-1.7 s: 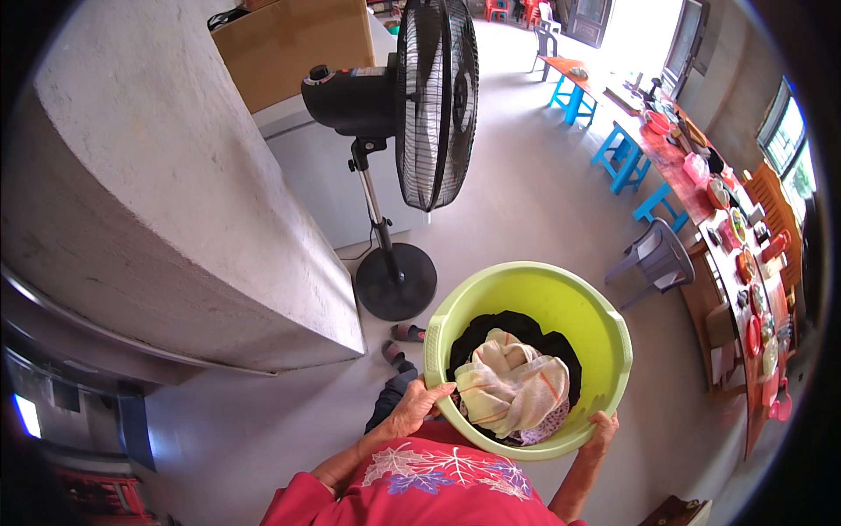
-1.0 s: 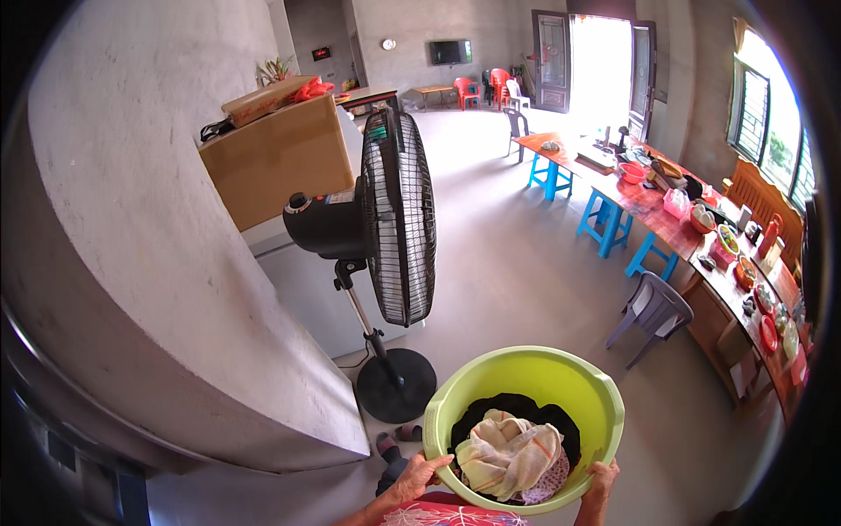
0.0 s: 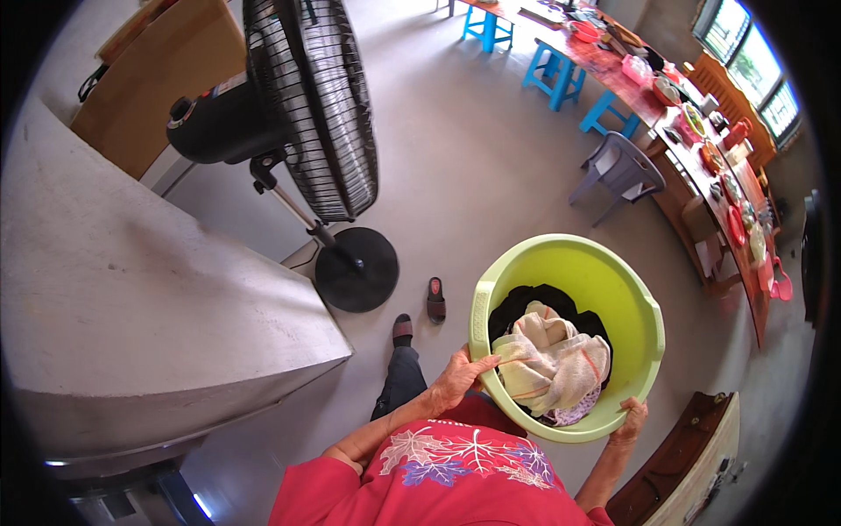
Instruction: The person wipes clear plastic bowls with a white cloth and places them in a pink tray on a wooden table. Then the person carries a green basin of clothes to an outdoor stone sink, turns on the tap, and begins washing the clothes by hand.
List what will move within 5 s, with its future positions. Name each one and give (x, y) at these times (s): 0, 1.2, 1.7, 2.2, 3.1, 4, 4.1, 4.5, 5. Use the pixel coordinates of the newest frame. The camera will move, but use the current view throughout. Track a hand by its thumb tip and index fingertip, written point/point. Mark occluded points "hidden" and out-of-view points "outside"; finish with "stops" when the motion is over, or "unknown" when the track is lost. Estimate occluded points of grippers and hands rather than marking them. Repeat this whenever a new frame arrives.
green plastic basin of clothes: (568, 338) (613, 336) (611, 305) (602, 274) (545, 295) (542, 302) (537, 304) (535, 303) (541, 278)
black fan control knob: (180, 108) (180, 108) (180, 108) (180, 108) (134, 232) (112, 243) (110, 241) (110, 239) hidden
left hand: (499, 353)/(496, 347) (570, 323)/(566, 317) (540, 327)/(536, 328) (162, 369)/(157, 374) (113, 234)/(108, 251) (107, 232)/(101, 252) (108, 230)/(101, 249) (107, 228)/(98, 237) (291, 358)/(290, 357)
right hand: (627, 402)/(633, 385) (639, 417)/(643, 405) (656, 379)/(654, 373) (651, 326)/(646, 321) (627, 356)/(626, 350) (627, 366)/(627, 357) (623, 369)/(624, 359) (617, 372)/(621, 349) (617, 341)/(625, 315)

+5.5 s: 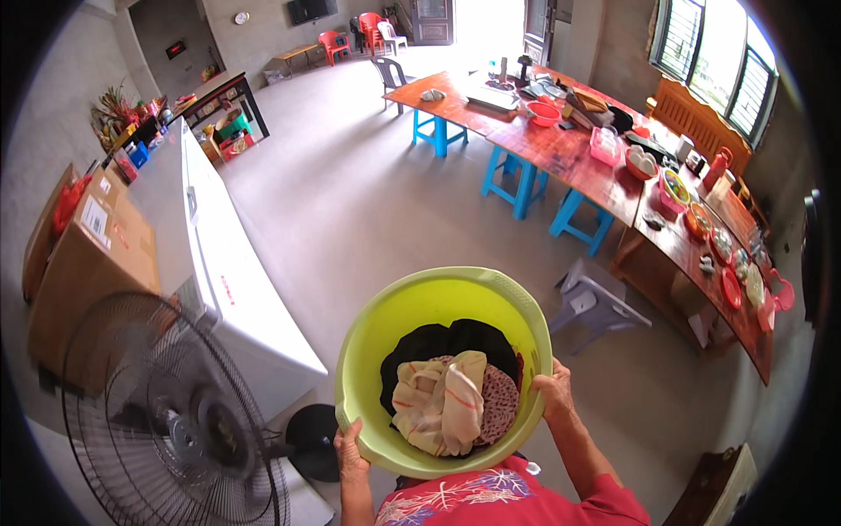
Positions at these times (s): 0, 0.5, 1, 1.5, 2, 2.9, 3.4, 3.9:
green plastic basin of clothes: (444, 372) (417, 325) (408, 245) (337, 219) (324, 178) (342, 120) (329, 104) (311, 92)
left hand: (360, 423)/(357, 412) (355, 396)/(347, 386) (340, 309)/(332, 302) (296, 296)/(287, 293) (276, 224)/(269, 226) (316, 145)/(312, 149) (306, 124)/(304, 131) (290, 112)/(288, 118)
right hand: (535, 383)/(530, 357) (506, 312)/(498, 295) (490, 238)/(483, 226) (403, 192)/(393, 186) (383, 165)/(379, 162) (370, 93)/(378, 91) (350, 80)/(357, 76) (333, 68)/(338, 65)

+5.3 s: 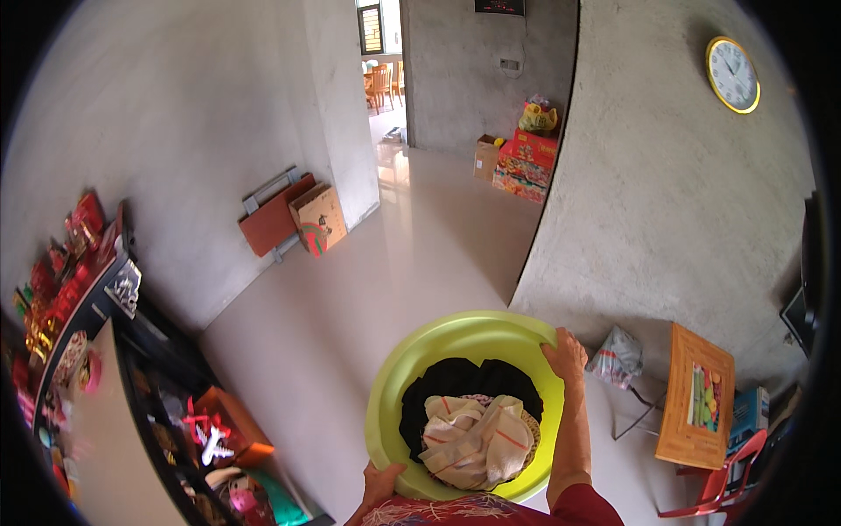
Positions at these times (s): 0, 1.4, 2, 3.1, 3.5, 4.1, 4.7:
green plastic basin of clothes: (473, 412) (459, 234) (430, 193) (384, 161) (353, 155) (335, 154) (288, 161)
left hand: (402, 465)/(396, 454) (411, 259)/(409, 259) (397, 220)/(393, 222) (373, 183)/(369, 185) (360, 174)/(356, 177) (337, 172)/(332, 172) (298, 175)/(293, 179)
right hand: (544, 347)/(557, 338) (512, 203)/(522, 198) (469, 163)/(476, 160) (396, 135)/(399, 132) (353, 132)/(355, 129) (339, 132)/(341, 129) (284, 143)/(285, 140)

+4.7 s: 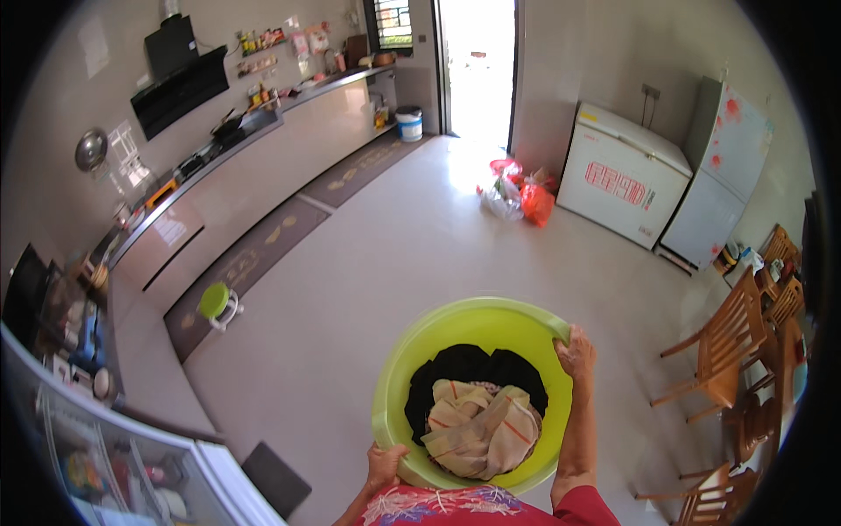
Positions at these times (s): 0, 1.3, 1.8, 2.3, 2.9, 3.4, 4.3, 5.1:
green plastic basin of clothes: (476, 397) (479, 259) (473, 217) (492, 210) (476, 180) (475, 178) (481, 168) (473, 132)
left hand: (404, 447)/(400, 436) (414, 276)/(412, 270) (419, 233)/(416, 230) (437, 203)/(437, 202) (431, 186)/(429, 183) (430, 182)/(428, 180) (438, 173)/(436, 171) (446, 141)/(443, 141)
right hand: (557, 341)/(569, 337) (553, 252)/(564, 249) (540, 207)/(550, 202) (561, 218)/(572, 215) (536, 179)/(545, 178) (535, 177)/(544, 178) (534, 159)/(542, 158) (505, 119)/(510, 116)

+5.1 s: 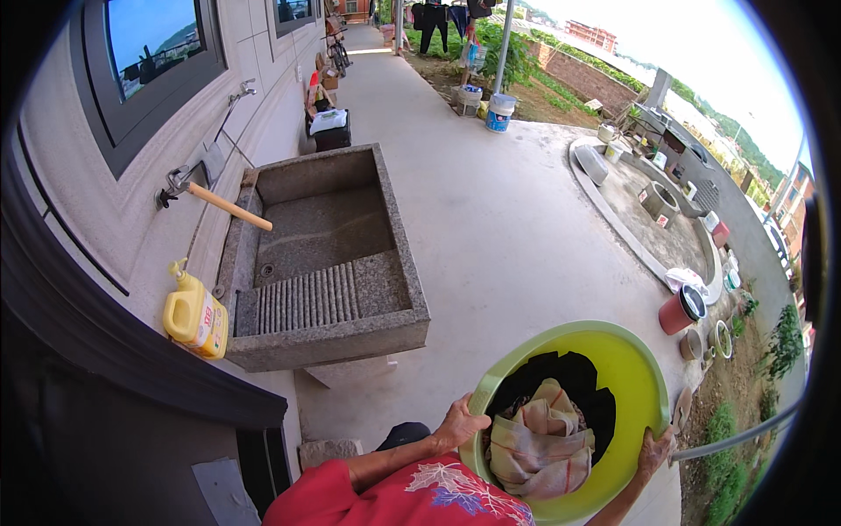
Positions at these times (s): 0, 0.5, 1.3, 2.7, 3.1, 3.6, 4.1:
green plastic basin of clothes: (566, 425) (550, 329) (486, 150) (339, 56) (285, 110) (283, 144) (289, 136)
left hand: (483, 418)/(486, 403) (497, 332)/(491, 321) (472, 115)/(461, 117) outside (355, 7)/(342, 12) (343, 49)/(337, 57) (346, 56)/(342, 64)
right hand: (647, 429)/(659, 427) (621, 291)/(629, 288) (515, 89)/(517, 91) outside (427, 10)/(427, 17) (391, 65)/(393, 70) (361, 101)/(357, 103)

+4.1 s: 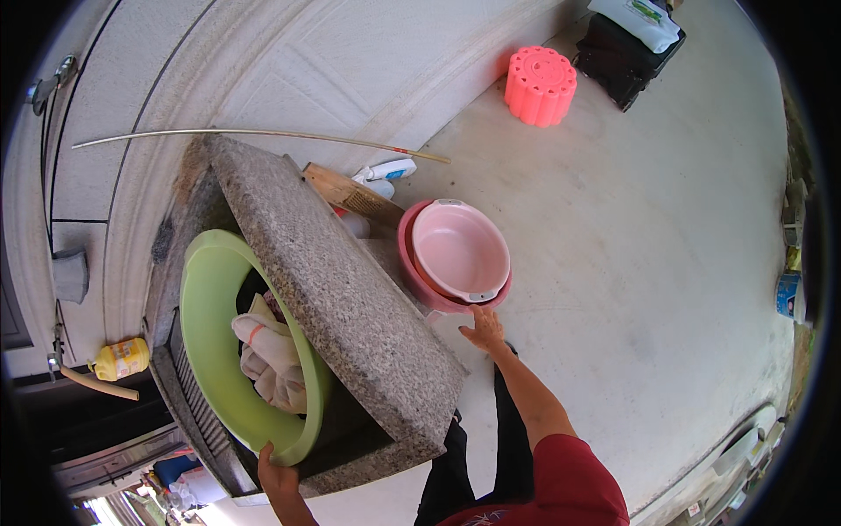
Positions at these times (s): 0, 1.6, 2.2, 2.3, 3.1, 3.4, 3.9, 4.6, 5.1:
light pink plastic basin: (460, 251) (469, 258) (490, 266) (500, 266) (608, 282) (599, 323) (565, 342) (554, 356) (554, 356)
dark pink plastic basin: (427, 283) (427, 283) (427, 283) (427, 283) (427, 283) (427, 283) (427, 283) (493, 290) (507, 295)
left hand: (268, 443)/(270, 431) (286, 406)/(277, 401) (257, 433)/(240, 426) (247, 443)/(230, 436) outside outside/(325, 516) (428, 462)/(406, 448) (434, 456)/(408, 441) (360, 505)/(314, 483)
right hand: (461, 331)/(472, 306) (461, 287)/(463, 283) (475, 289)/(485, 292) (478, 303)/(487, 305) outside (574, 406)/(576, 404) (555, 355)/(556, 355) (499, 325)/(498, 327) (562, 328)/(563, 330)

